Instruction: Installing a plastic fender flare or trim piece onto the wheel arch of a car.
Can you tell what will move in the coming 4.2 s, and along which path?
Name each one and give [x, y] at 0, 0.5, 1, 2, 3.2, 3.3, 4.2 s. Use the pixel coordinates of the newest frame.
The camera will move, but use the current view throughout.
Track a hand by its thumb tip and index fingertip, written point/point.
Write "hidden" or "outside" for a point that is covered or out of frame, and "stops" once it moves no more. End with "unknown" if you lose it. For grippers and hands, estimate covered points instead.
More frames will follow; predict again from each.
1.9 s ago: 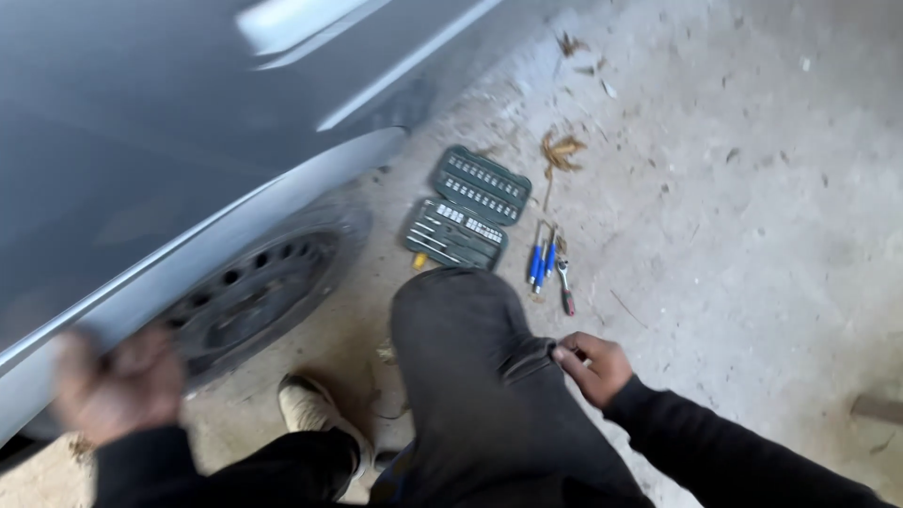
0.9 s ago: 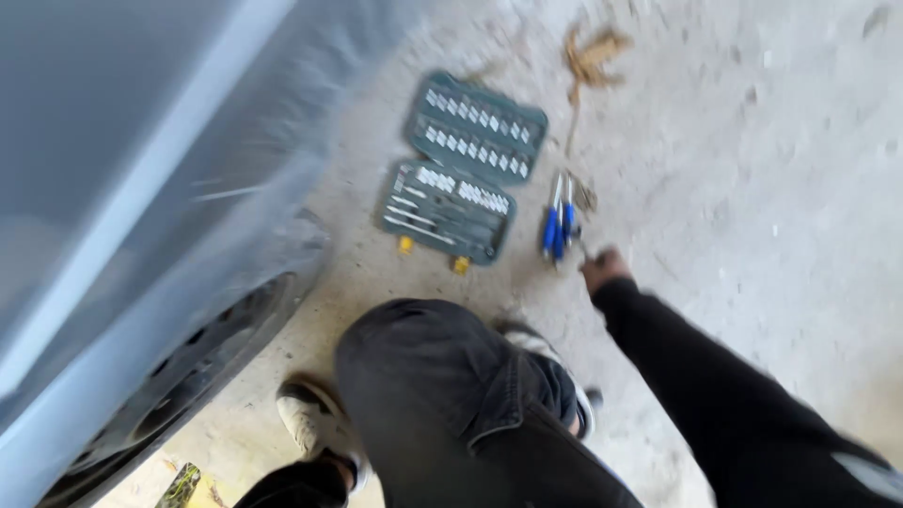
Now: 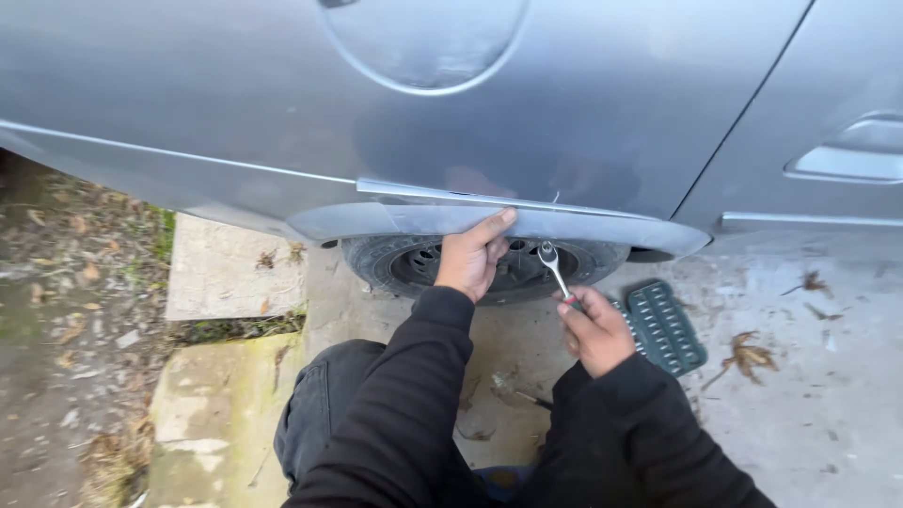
ratchet wrench with green and red handle: [563, 286] [567, 271] [555, 251] [563, 254] [554, 240] stops
left hand: [507, 210]/[498, 216] [509, 202]/[505, 194] [508, 198]/[502, 195] [503, 226]/[495, 232] [509, 211]/[500, 206] stops
right hand: [560, 308]/[556, 300] [565, 292]/[558, 286] [548, 264]/[546, 257] [548, 250]/[548, 247] [540, 236]/[536, 230] [542, 236]/[538, 229] [537, 241]/[537, 229]

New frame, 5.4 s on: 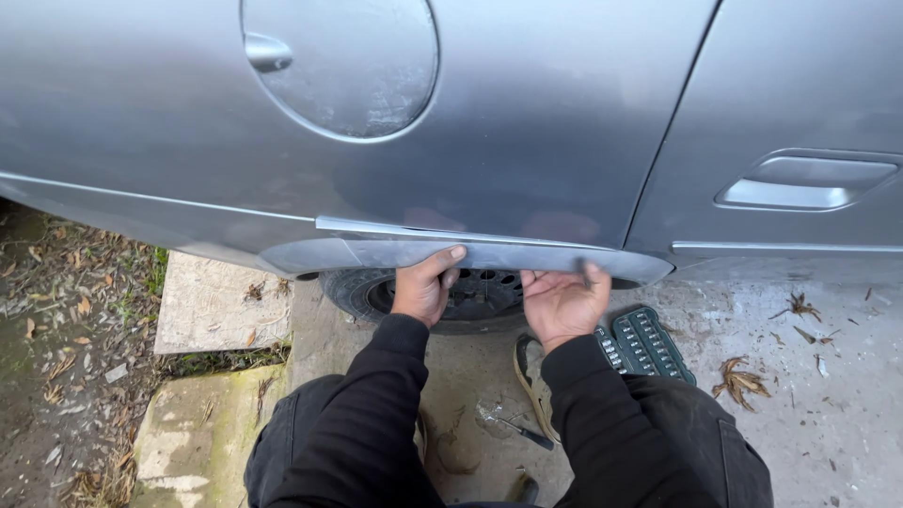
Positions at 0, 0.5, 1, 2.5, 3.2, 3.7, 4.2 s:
right hand: [579, 260]/[565, 246] [641, 243]/[575, 205] [632, 240]/[579, 210] [630, 265]/[560, 242] [645, 252]/[573, 203] [622, 265]/[560, 250] [629, 267]/[564, 240]

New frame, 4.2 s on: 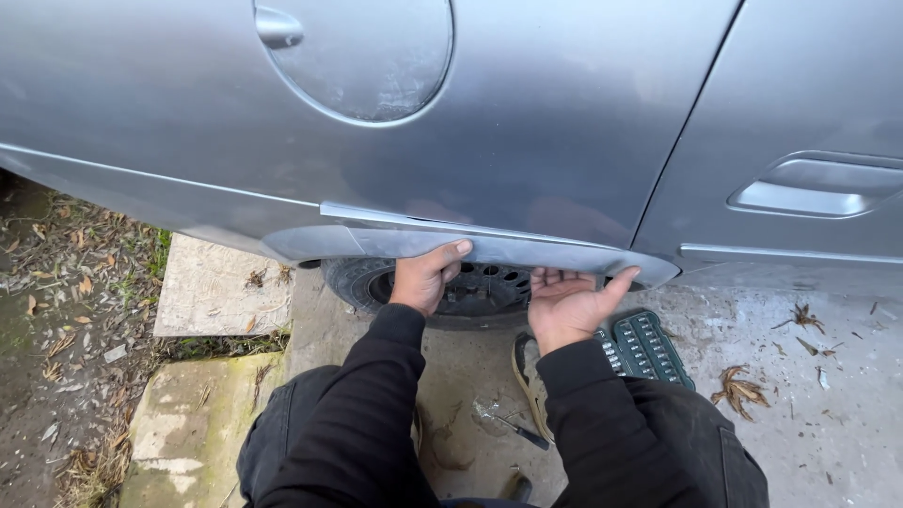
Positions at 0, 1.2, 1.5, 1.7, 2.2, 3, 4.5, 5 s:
ratchet wrench with green and red handle: hidden hidden hidden hidden hidden hidden [489, 344] [506, 358]
left hand: [465, 241]/[457, 233] [465, 240]/[458, 226] [468, 240]/[460, 226] [467, 240]/[459, 225] [467, 241]/[460, 229] [469, 240]/[465, 236] [461, 294]/[465, 297] [475, 315]/[489, 311]
right hand: [640, 275]/[575, 245] [659, 270]/[592, 218] [657, 269]/[586, 216] [654, 271]/[583, 231] [645, 276]/[568, 251] [567, 263]/[563, 254] [494, 399]/[498, 370] [505, 395]/[518, 378]

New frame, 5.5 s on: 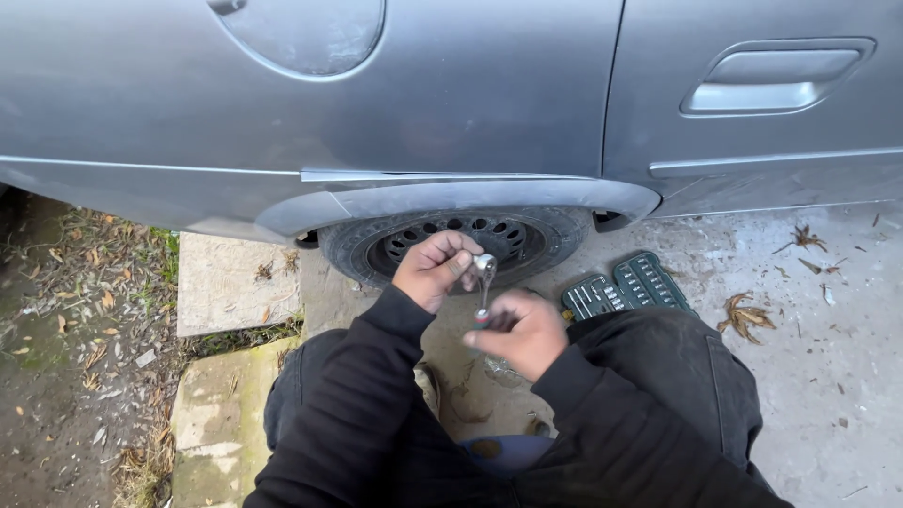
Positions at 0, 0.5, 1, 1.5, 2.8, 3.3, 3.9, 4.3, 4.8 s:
ratchet wrench with green and red handle: [484, 301] [482, 308] [484, 315] [476, 314] [510, 242] hidden hidden hidden hidden
left hand: [467, 254]/[476, 253] [476, 258]/[485, 260] [484, 261]/[497, 266] [481, 256]/[492, 260] [452, 229]/[462, 248] [450, 209]/[445, 198] [439, 190]/[435, 174] stops
right hand: [477, 335]/[491, 324] [482, 306]/[485, 306] [486, 301]/[487, 303] [501, 291]/[488, 298] [543, 251]/[537, 245] [554, 212]/[544, 209] [540, 201]/[525, 198] [537, 194]/[524, 194] [533, 194]/[527, 190]

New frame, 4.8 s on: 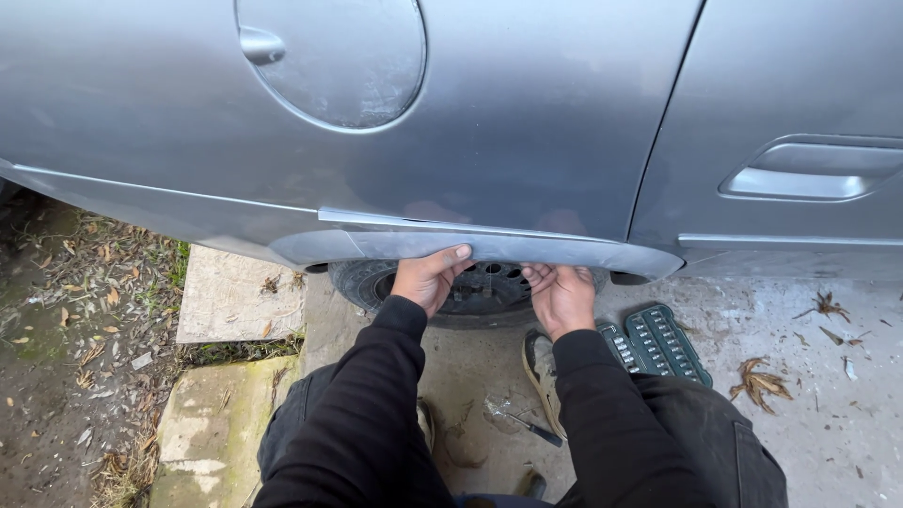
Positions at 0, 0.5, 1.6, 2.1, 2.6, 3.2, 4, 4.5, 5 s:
right hand: [558, 248]/[553, 243] [552, 245]/[544, 241] [539, 249]/[535, 247] [552, 242]/[558, 235] stops

